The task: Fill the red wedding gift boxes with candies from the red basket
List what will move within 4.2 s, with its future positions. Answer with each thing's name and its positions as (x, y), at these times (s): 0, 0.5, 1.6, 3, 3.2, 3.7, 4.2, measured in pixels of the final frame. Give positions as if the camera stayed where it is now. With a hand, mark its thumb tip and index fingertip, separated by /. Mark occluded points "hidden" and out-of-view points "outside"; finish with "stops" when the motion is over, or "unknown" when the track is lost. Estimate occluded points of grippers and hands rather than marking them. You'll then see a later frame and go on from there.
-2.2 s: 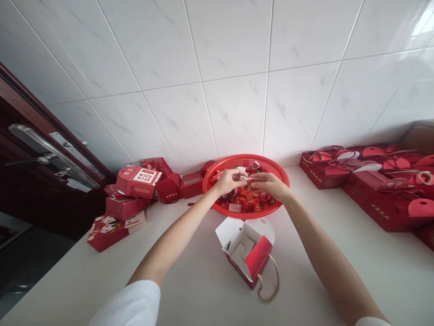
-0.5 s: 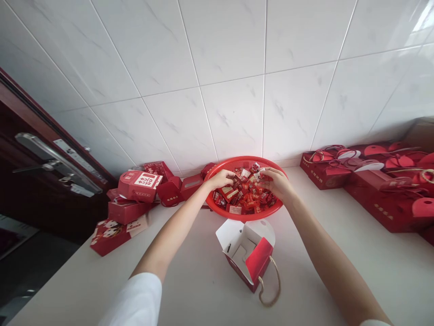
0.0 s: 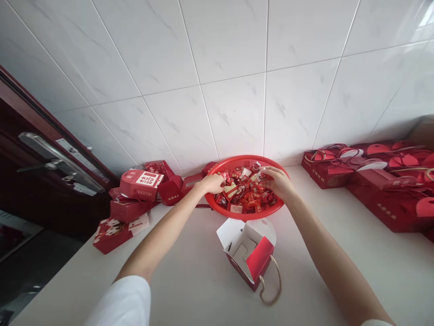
handful of wrapped candies: (262, 176) (260, 175) (261, 176) (260, 176) (259, 176) (253, 180) (252, 184)
right hand: (259, 171)/(261, 170) (258, 172)/(260, 171) (260, 171)/(260, 170) (255, 173)/(260, 175) (254, 174)/(259, 176) (249, 185)/(253, 185) (248, 189)/(248, 184)

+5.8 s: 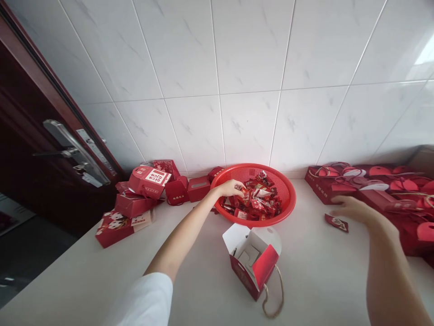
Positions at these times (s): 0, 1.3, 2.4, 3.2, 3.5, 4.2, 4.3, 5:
handful of wrapped candies: hidden (271, 183) (280, 182) stops
left hand: (244, 198)/(246, 193) (262, 190)/(255, 187) (258, 201)/(261, 197) (260, 195)/(259, 192) (261, 218)/(260, 208) (260, 199)/(266, 197) (263, 213)/(260, 209) (260, 189)/(258, 183)
right hand: (329, 209)/(326, 202) (268, 180)/(268, 182) (278, 174)/(280, 178) stops

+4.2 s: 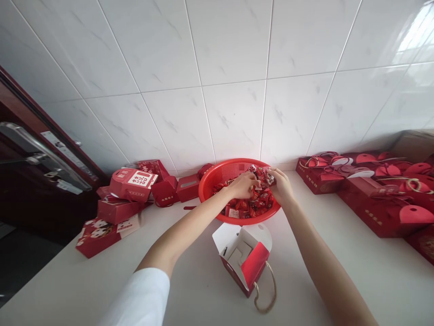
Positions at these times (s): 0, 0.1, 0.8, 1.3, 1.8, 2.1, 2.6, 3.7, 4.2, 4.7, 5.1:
left hand: (251, 195)/(257, 191) (255, 208)/(251, 205) (250, 184)/(248, 178) (253, 211)/(259, 199) (256, 212)/(262, 210) (257, 215)/(261, 214) (255, 196)/(253, 197) (246, 193)/(248, 190) (238, 189)/(240, 182) (234, 202)/(238, 198) (235, 212)/(234, 207)
right hand: (265, 170)/(267, 171) (265, 170)/(267, 171) (265, 170)/(268, 172) (264, 171)/(267, 172) (264, 170)/(267, 172) (263, 170)/(267, 173) (264, 170)/(267, 172) (267, 166)/(270, 162) (266, 167)/(268, 163) stops

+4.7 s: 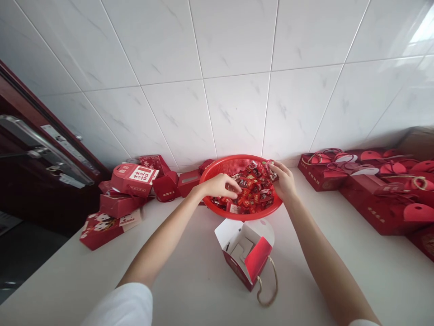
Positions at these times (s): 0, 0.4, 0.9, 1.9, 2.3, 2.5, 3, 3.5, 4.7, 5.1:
red gift box with rope handle: (244, 257) (244, 257) (244, 257) (244, 257) (244, 257) (244, 257) (246, 262) (245, 267) (244, 275) (248, 276)
handful of wrapped candies: (273, 173) (272, 174) (270, 174) (267, 173) (265, 174) (263, 180) (245, 236) (238, 259) (240, 277) (245, 283)
left hand: (236, 198)/(240, 194) (237, 207)/(236, 202) (244, 185)/(242, 184) (238, 205)/(242, 202) (240, 200)/(245, 194) (239, 221)/(243, 207) (232, 250)/(232, 239) (228, 273)/(237, 241) (228, 280)/(240, 246) (233, 282)/(240, 253)
right hand: (268, 164)/(270, 162) (268, 164)/(270, 163) (265, 166)/(268, 163) (262, 168)/(265, 166) (261, 170)/(263, 166) (257, 178)/(257, 169) (246, 232)/(233, 226) (242, 244)/(229, 244) (244, 255)/(236, 262) (271, 280)/(269, 290)

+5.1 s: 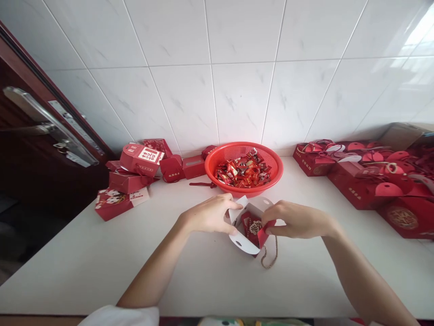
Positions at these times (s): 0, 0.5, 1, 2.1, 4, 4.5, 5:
red gift box with rope handle: (249, 232) (253, 229) (252, 227) (283, 225) (384, 219) (395, 220) (395, 220)
red and cream gift box with cartoon couple: hidden hidden hidden (149, 221) (149, 221) (149, 221) (190, 222)
left hand: (237, 235)/(242, 217) (244, 235)/(246, 219) (249, 224)/(246, 219) (281, 204)/(280, 187) (238, 234)/(243, 228) (194, 191)/(191, 176) unknown
right hand: (268, 232)/(266, 239) (262, 219)/(253, 205) (265, 218)/(260, 208) (298, 196)/(294, 187) (392, 188)/(396, 188) (352, 174)/(352, 173) (256, 208)/(254, 209)

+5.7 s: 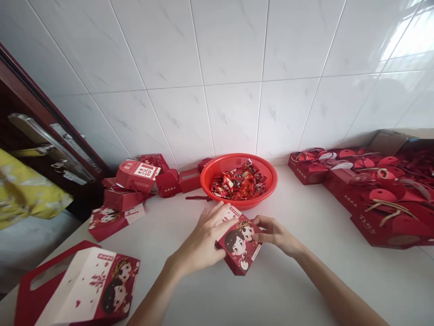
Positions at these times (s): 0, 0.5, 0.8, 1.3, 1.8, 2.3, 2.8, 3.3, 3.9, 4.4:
red and cream gift box with cartoon couple: (235, 238) (231, 230) (236, 228) (239, 237) (236, 233) (222, 222) (231, 222) (237, 224) stops
left hand: (222, 243)/(241, 220) (210, 203)/(218, 200) (230, 214)/(231, 214) (256, 220)/(255, 226) (233, 203)/(238, 202) (220, 205)/(222, 202) (228, 211)/(230, 202) (232, 209)/(236, 208) (235, 204)/(245, 197) (240, 204)/(245, 196)
right hand: (252, 238)/(254, 233) (245, 250)/(245, 235) (250, 230)/(248, 223) (241, 248)/(244, 221) (253, 206)/(249, 215) (250, 201)/(242, 208) (248, 174)/(245, 174) (244, 188)/(242, 186) (254, 196)/(254, 189) (249, 195)/(246, 191)

